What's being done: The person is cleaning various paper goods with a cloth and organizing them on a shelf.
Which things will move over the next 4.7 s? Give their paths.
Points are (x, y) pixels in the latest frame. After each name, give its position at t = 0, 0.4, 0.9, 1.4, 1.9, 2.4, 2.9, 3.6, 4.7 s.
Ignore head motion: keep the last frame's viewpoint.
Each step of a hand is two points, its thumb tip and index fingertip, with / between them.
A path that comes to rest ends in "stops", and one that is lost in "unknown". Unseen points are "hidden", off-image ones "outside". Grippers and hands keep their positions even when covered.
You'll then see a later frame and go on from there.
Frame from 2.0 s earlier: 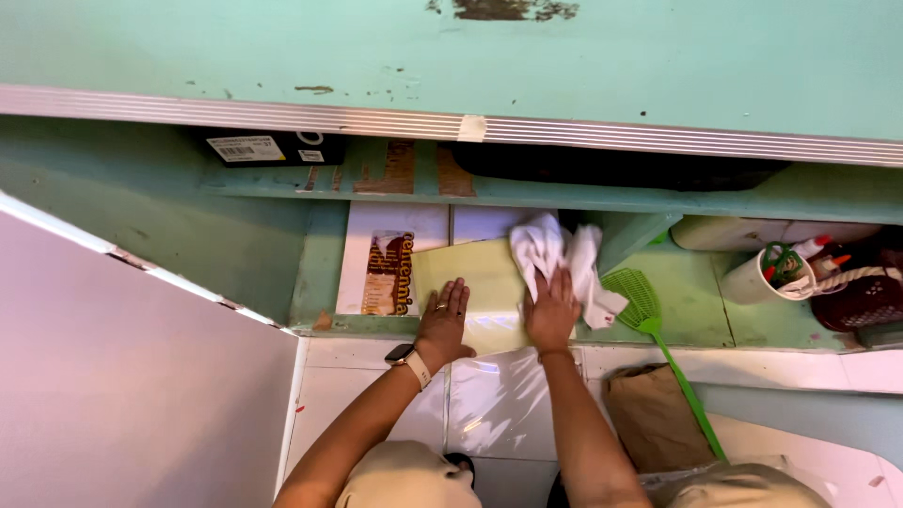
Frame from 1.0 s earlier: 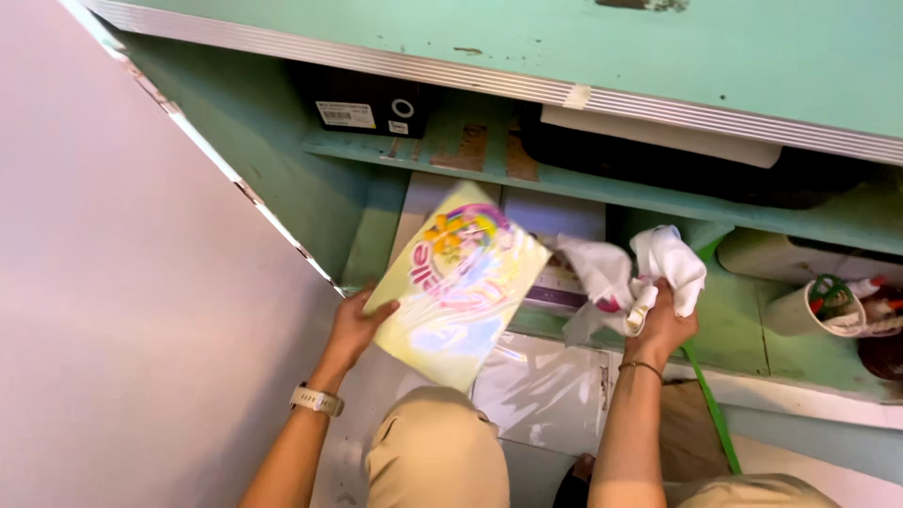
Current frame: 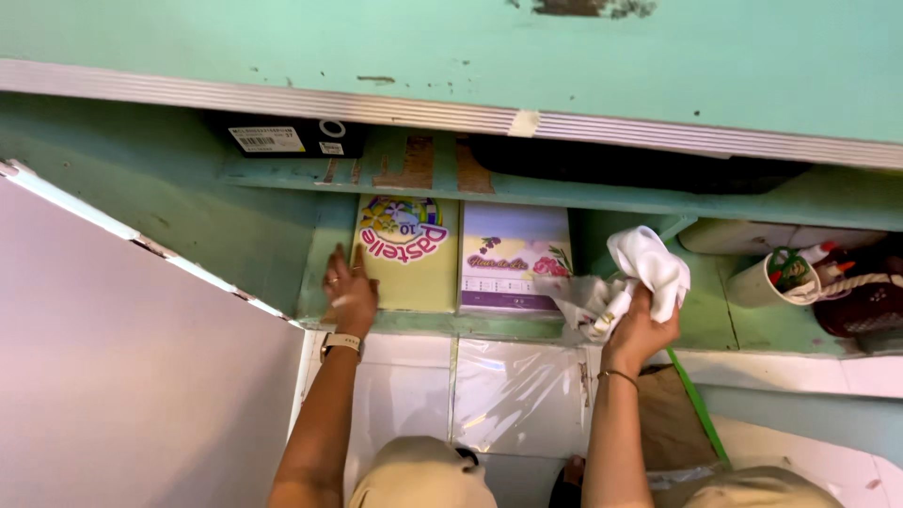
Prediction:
white cleaning cloth: (632, 279) (631, 284) (479, 379) (495, 345) (611, 291) (525, 276) (740, 293) (543, 300) (467, 429)
plastic-wrapped white paper pack with brown label: (521, 397) (521, 397) (540, 395) (538, 400) (535, 388) (522, 354) (507, 297) (490, 309) (495, 323)
left hand: (375, 283)/(358, 244) (468, 393)/(457, 368) (483, 393)/(475, 387) (466, 402)/(472, 400) (504, 361)/(526, 324) (461, 314)/(455, 281) (424, 292)/(414, 262) (435, 310)/(421, 278) (421, 302)/(416, 268)
right hand: (643, 281)/(661, 276) (627, 298)/(657, 298) (468, 411)/(468, 377) (470, 379)/(488, 371) (616, 290)/(610, 296) (519, 327)/(532, 307) (698, 304)/(734, 295) (504, 326)/(510, 315) (465, 452)/(469, 439)

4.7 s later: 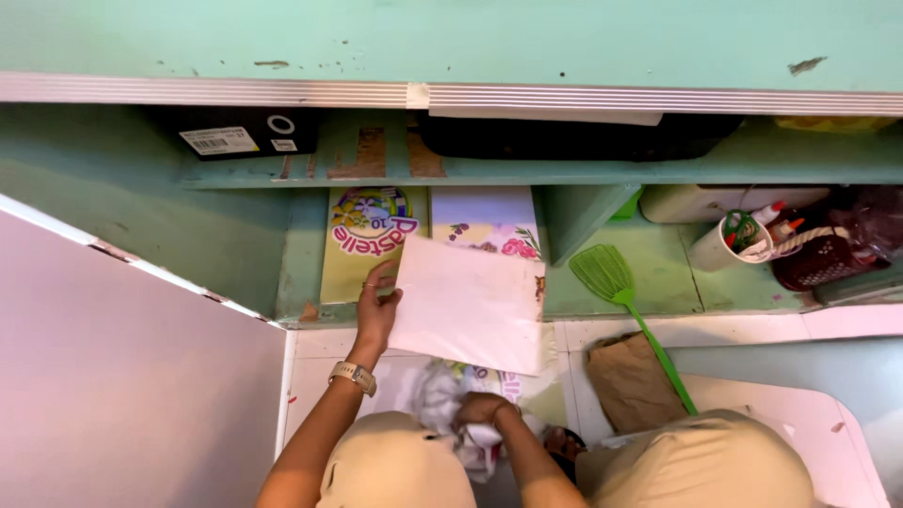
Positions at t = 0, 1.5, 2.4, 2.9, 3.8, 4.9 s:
white cleaning cloth: (454, 412) (511, 354) (529, 262) (437, 296) (519, 261) (477, 258)
plastic-wrapped white paper pack with brown label: (467, 303) (499, 300) (458, 273) (504, 302) (482, 310) (495, 310)
left hand: (398, 292)/(390, 260) (451, 331)/(475, 316) (404, 294)/(362, 272) (429, 340)/(420, 310) (432, 330)/(426, 311) (430, 315)/(427, 298)
right hand: (453, 434)/(458, 421) (530, 338)/(548, 335) (534, 280)/(547, 266) (418, 332)/(417, 320) (521, 280)/(524, 257) (472, 292)/(460, 274)

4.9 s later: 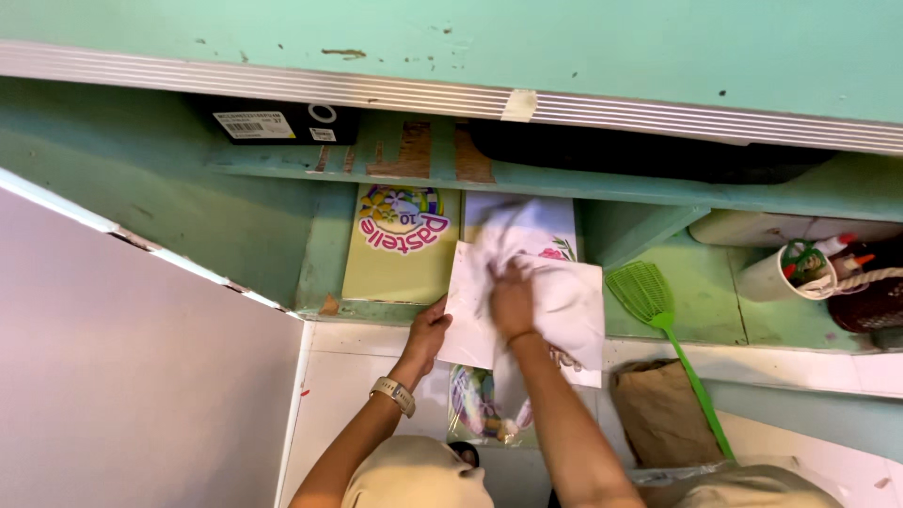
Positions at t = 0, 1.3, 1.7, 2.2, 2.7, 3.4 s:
white cleaning cloth: (519, 261) (536, 459) stops
plastic-wrapped white paper pack with brown label: (525, 313) (461, 293) (470, 303) (465, 307) (461, 315) (455, 307)
left hand: (456, 312)/(454, 294) (373, 317)/(367, 297) (390, 327)/(383, 303) (377, 324)/(364, 304) stops
right hand: (500, 290)/(489, 271) (579, 260)/(554, 277) (526, 300)/(544, 273) (526, 310)/(547, 265) (544, 286)/(530, 275) (575, 291)/(556, 278)

